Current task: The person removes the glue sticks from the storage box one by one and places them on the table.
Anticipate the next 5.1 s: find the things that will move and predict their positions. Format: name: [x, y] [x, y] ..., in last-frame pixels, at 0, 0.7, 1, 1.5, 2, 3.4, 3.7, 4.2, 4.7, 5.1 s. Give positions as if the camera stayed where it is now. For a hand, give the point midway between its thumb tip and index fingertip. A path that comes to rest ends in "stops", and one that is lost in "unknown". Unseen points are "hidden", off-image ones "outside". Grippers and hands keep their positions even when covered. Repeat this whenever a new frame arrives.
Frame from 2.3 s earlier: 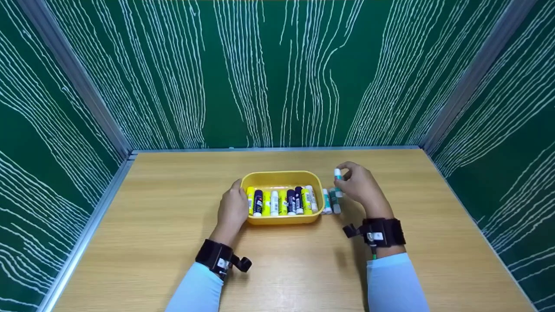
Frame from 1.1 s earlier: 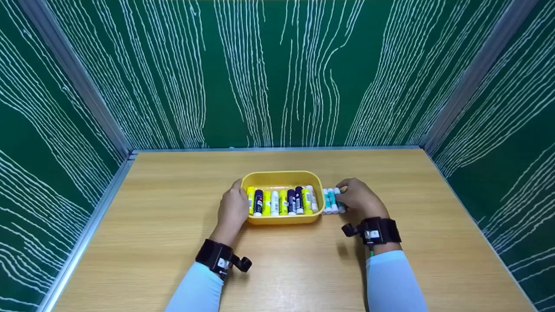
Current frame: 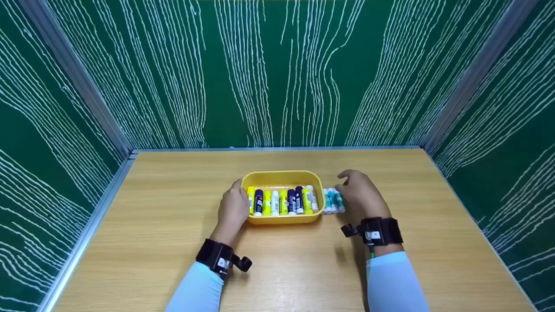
yellow glue stick: [306, 201] [306, 201] hidden hidden hidden [302, 192] [309, 191] [325, 184] [340, 183] [348, 189]
right hand: [348, 182] [317, 183] [312, 187] [313, 196] [317, 197] [311, 186] [317, 182] [334, 174] [350, 172] [358, 179]

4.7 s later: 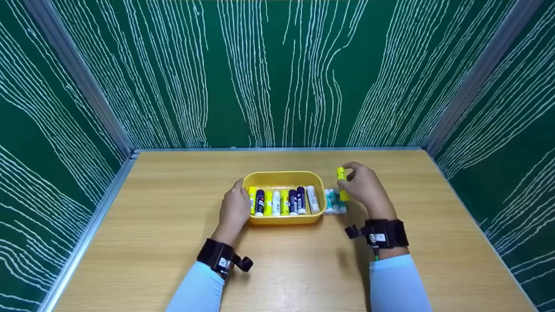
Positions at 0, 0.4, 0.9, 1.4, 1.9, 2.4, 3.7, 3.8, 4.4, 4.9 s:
yellow glue stick: [343, 184] [350, 190] [348, 199] [348, 200] [348, 200] [348, 200] hidden hidden [348, 199] [348, 199]
right hand: [352, 173] [360, 180] [362, 189] [360, 193] [360, 191] [359, 192] [330, 178] [321, 180] [306, 193] [308, 193]

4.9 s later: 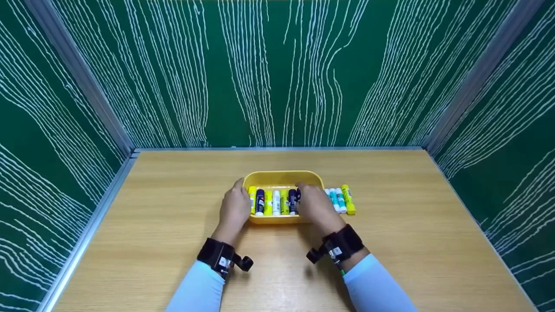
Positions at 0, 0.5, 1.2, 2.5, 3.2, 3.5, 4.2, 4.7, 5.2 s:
dark purple glue stick: [298, 196] [299, 197] hidden [299, 197] [301, 189] [311, 183] [344, 178] [360, 185] [360, 194]
right hand: [308, 192] [310, 191] [309, 195] [308, 197] [308, 188] [320, 177] [352, 169] [369, 174] [367, 184]

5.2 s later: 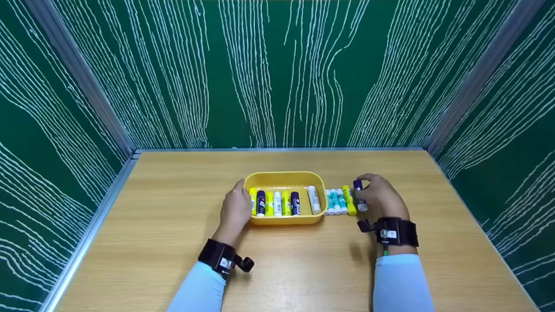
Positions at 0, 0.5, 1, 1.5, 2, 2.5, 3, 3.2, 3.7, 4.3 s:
right hand: [368, 185] [366, 189] [365, 190] [367, 189] [370, 186] [359, 173] [317, 185] [312, 191] [312, 196] [313, 200]

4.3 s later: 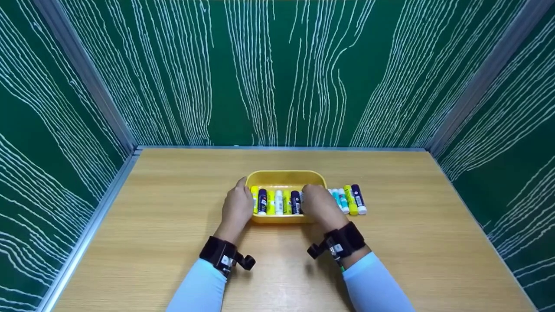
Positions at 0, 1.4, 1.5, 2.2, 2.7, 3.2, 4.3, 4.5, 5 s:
white glue stick: hidden [302, 193] [303, 191] [319, 185] [336, 178] [348, 182] [367, 195] stops
right hand: [315, 199] [311, 190] [311, 189] [327, 176] [344, 171] [356, 172] [376, 186] [377, 188] [378, 190]

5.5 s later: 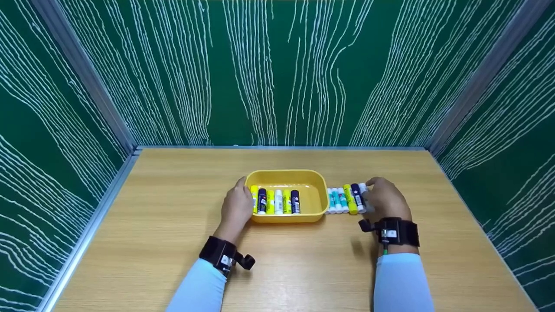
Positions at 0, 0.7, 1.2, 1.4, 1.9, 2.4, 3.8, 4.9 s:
right hand: [376, 189] [378, 191] [378, 189] [378, 188] [377, 179] [338, 170] [304, 193] [304, 190]

